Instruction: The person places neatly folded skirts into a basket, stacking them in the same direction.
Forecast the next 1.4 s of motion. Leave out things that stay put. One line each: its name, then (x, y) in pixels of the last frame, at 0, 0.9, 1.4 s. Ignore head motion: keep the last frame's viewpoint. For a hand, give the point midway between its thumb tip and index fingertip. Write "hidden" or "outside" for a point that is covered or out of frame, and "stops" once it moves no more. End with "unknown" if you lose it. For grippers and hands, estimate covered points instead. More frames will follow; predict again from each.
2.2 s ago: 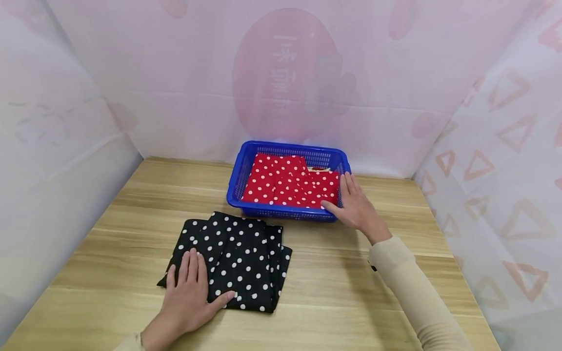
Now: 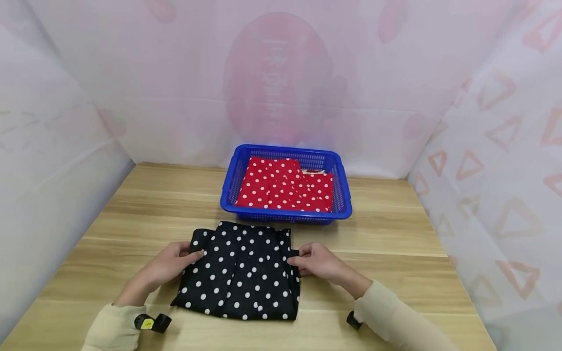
black polka-dot folded skirt: (241, 272) (240, 286) (259, 232)
left hand: (196, 250) (183, 271) (191, 220)
right hand: (286, 262) (293, 264) (315, 210)

